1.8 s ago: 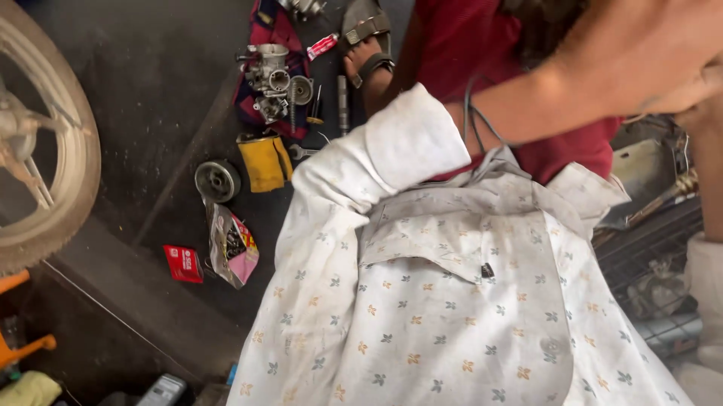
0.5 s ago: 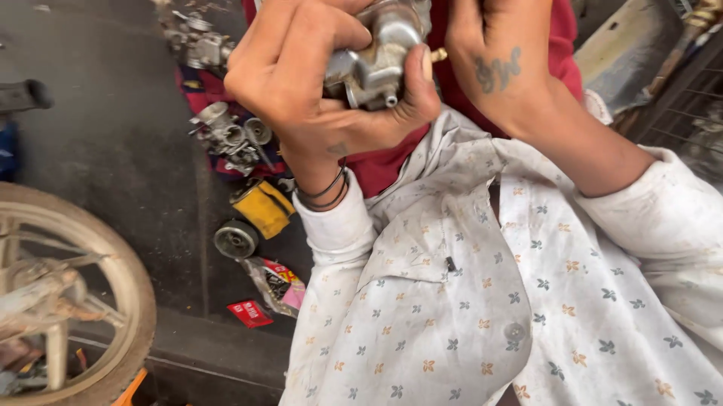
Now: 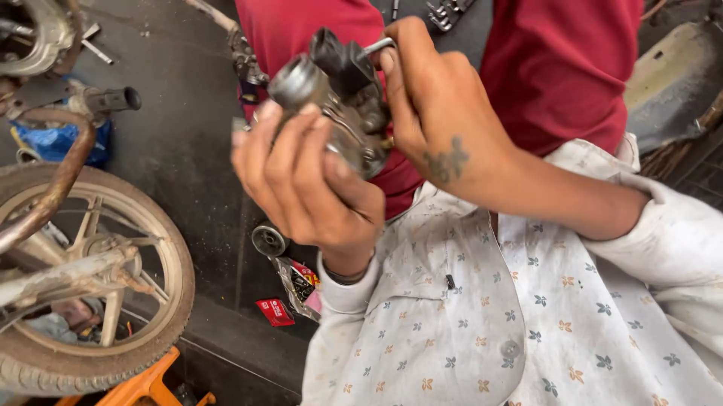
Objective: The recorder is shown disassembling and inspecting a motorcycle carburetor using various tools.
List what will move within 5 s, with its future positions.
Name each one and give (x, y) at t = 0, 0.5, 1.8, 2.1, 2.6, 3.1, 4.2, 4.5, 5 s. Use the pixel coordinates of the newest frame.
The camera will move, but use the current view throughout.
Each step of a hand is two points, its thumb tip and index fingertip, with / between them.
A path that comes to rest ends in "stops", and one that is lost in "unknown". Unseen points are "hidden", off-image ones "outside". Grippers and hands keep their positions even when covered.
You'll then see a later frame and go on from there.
metal carburetor with black sensor: (333, 104) (330, 192) hidden (316, 233) (298, 273) (300, 238) (565, 178) (568, 201) (537, 206)
L-shaped silver hex key: (378, 46) (379, 160) (377, 192) (342, 28) (327, 102) (554, 136) (721, 164) (682, 154) (674, 158)
left hand: (361, 147)/(332, 119) (348, 215)/(302, 206) unknown
right hand: (384, 62)/(397, 62) (392, 171)/(366, 164) (363, 170)/(367, 148) (331, 124)/(331, 135) (378, 181)/(348, 174) (627, 97)/(542, 73) outside outside/(717, 106) (698, 144)/(703, 106)

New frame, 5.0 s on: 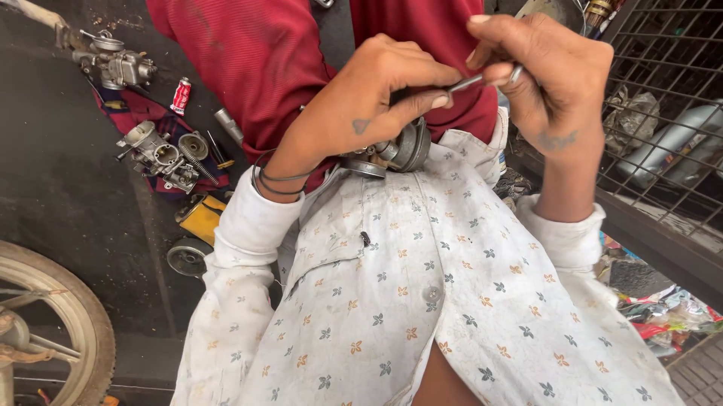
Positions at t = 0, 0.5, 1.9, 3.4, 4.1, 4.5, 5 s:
metal carburetor with black sensor: (390, 149) (381, 146) (382, 145) (362, 159) (362, 156) (381, 151) (380, 156)
L-shaped silver hex key: (477, 80) (470, 84) (460, 79) (452, 90) (467, 86) (478, 90) (481, 97)
left hand: (443, 103)/(459, 80) (434, 104)/(442, 90) (460, 116)/(444, 87) (441, 128)/(435, 104) (434, 121)/(436, 90) (447, 113)/(449, 94) (447, 119)/(437, 94)
right hand: (483, 61)/(482, 28) (471, 108)/(489, 71) (455, 86)/(464, 68) (451, 98)/(459, 74) (433, 97)/(427, 83) (464, 102)/(451, 85) (450, 103)/(445, 80)

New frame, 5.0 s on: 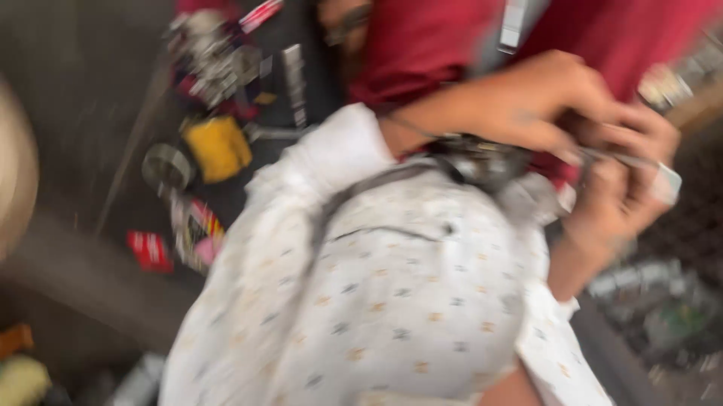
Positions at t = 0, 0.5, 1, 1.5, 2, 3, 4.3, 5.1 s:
metal carburetor with black sensor: (483, 160) (483, 143) (488, 136) (485, 140) (494, 142) (521, 155) (474, 169) (478, 169)
L-shaped silver hex key: (627, 161) (627, 132) (635, 131) (635, 79) (605, 57) (633, 121) (615, 162) (616, 165)
left hand: (573, 163)/(582, 137) (590, 143)/(604, 119) (600, 151)/(597, 113) (630, 112)/(603, 84) (588, 103)/(598, 87) (596, 145)/(606, 133) (565, 172)/(562, 156) (570, 173)/(583, 160)
right hand: (600, 151)/(600, 130) (541, 117)/(561, 109) (537, 115)/(554, 113) (529, 117)/(555, 124) (534, 129)/(573, 108) (596, 131)/(614, 113) (580, 169)/(622, 152) (578, 158)/(672, 120)

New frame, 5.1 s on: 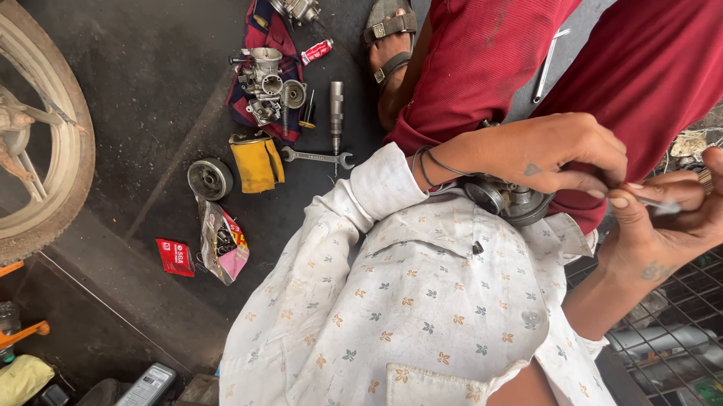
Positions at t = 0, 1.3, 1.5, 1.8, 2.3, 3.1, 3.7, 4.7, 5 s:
metal carburetor with black sensor: (508, 196) (500, 200) (511, 205) (523, 204) (524, 201) (515, 198) (514, 202) (513, 208) (550, 201)
L-shaped silver hex key: (644, 201) (599, 186) (622, 189) (637, 180) (617, 184) (611, 180) (599, 189) (642, 191) (614, 180)
left hand: (599, 206)/(612, 194) (574, 201)/(588, 198) (575, 192)/(587, 198) (584, 190)/(607, 199) (583, 186)/(586, 196) (579, 186)/(578, 194) (581, 192)/(581, 200) (578, 195)/(593, 192) (562, 215)/(605, 175)
right hand: (607, 192)/(701, 161) (590, 193)/(614, 184) (659, 203)/(695, 157) (661, 213)/(674, 165) (655, 205)/(661, 180) (641, 213)/(641, 157) (621, 213)/(635, 202) (620, 181)/(670, 164) (615, 178)/(650, 154)

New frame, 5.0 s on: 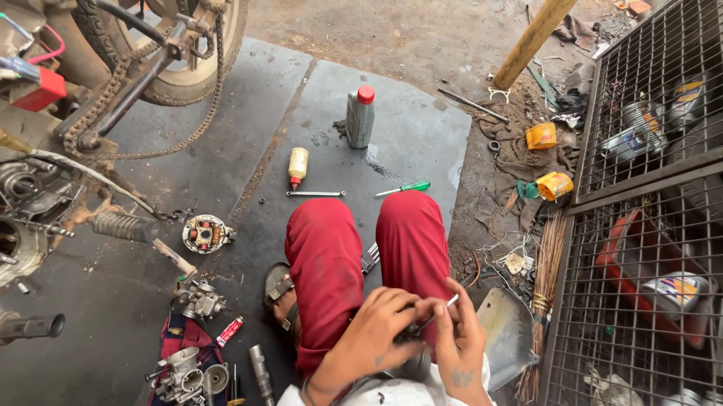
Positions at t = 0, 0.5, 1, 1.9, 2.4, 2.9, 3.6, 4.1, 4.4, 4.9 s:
metal carburetor with black sensor: (409, 344) (400, 352) (404, 349) (396, 358) (392, 349) (394, 347) (393, 332) (384, 335) stops
L-shaped silver hex key: (443, 307) (445, 314) (444, 292) (453, 333) (427, 336) (416, 328) (414, 319) (411, 342) stops
left hand: (422, 349)/(425, 310) (406, 386)/(387, 313) (405, 383)/(389, 317) (385, 342)/(409, 327) (383, 336)/(409, 321) (393, 350)/(411, 323) (402, 355)/(394, 323) (382, 358)/(386, 331) (374, 360)/(382, 334) (380, 355)/(380, 322)
right hand: (440, 306)/(448, 282) (447, 314)/(448, 290) (447, 289)/(442, 271) (458, 335)/(451, 331) (433, 335)/(430, 326) (422, 330)/(419, 318) (422, 322)/(417, 315) (420, 345)/(413, 337) (417, 343)/(411, 339) (414, 347)/(412, 341)

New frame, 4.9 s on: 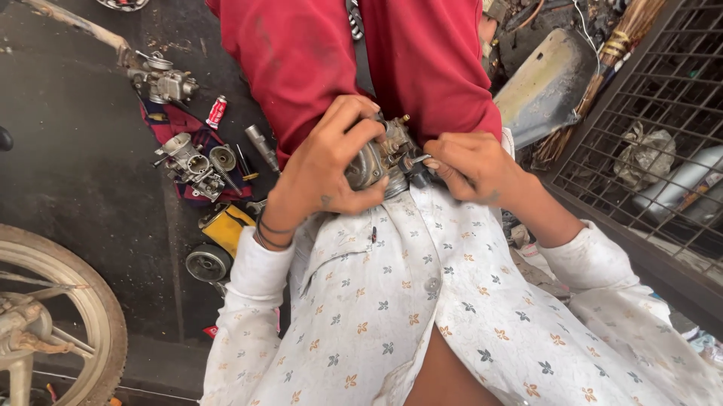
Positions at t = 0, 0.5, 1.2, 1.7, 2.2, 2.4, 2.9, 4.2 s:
metal carburetor with black sensor: (384, 158) (388, 153) (403, 178) (401, 181) (414, 170) (418, 153) (399, 161) (423, 144)
L-shaped silver hex key: (419, 159) (416, 157) (421, 143) (423, 135) (429, 131) (431, 117) (416, 135) hidden
left hand: (380, 181)/(379, 141) (391, 159)/(372, 138) (384, 179)/(375, 166) (386, 162)/(370, 159) (395, 157)/(377, 146) (394, 141)/(382, 133) (386, 155)/(368, 147) (408, 134)/(400, 124)
right hand: (430, 164)/(427, 156) (427, 162)/(424, 157) (432, 172)/(421, 161) (431, 142)/(433, 144) (435, 128)/(452, 147) (434, 114)/(451, 136) (438, 149)/(429, 120) unknown

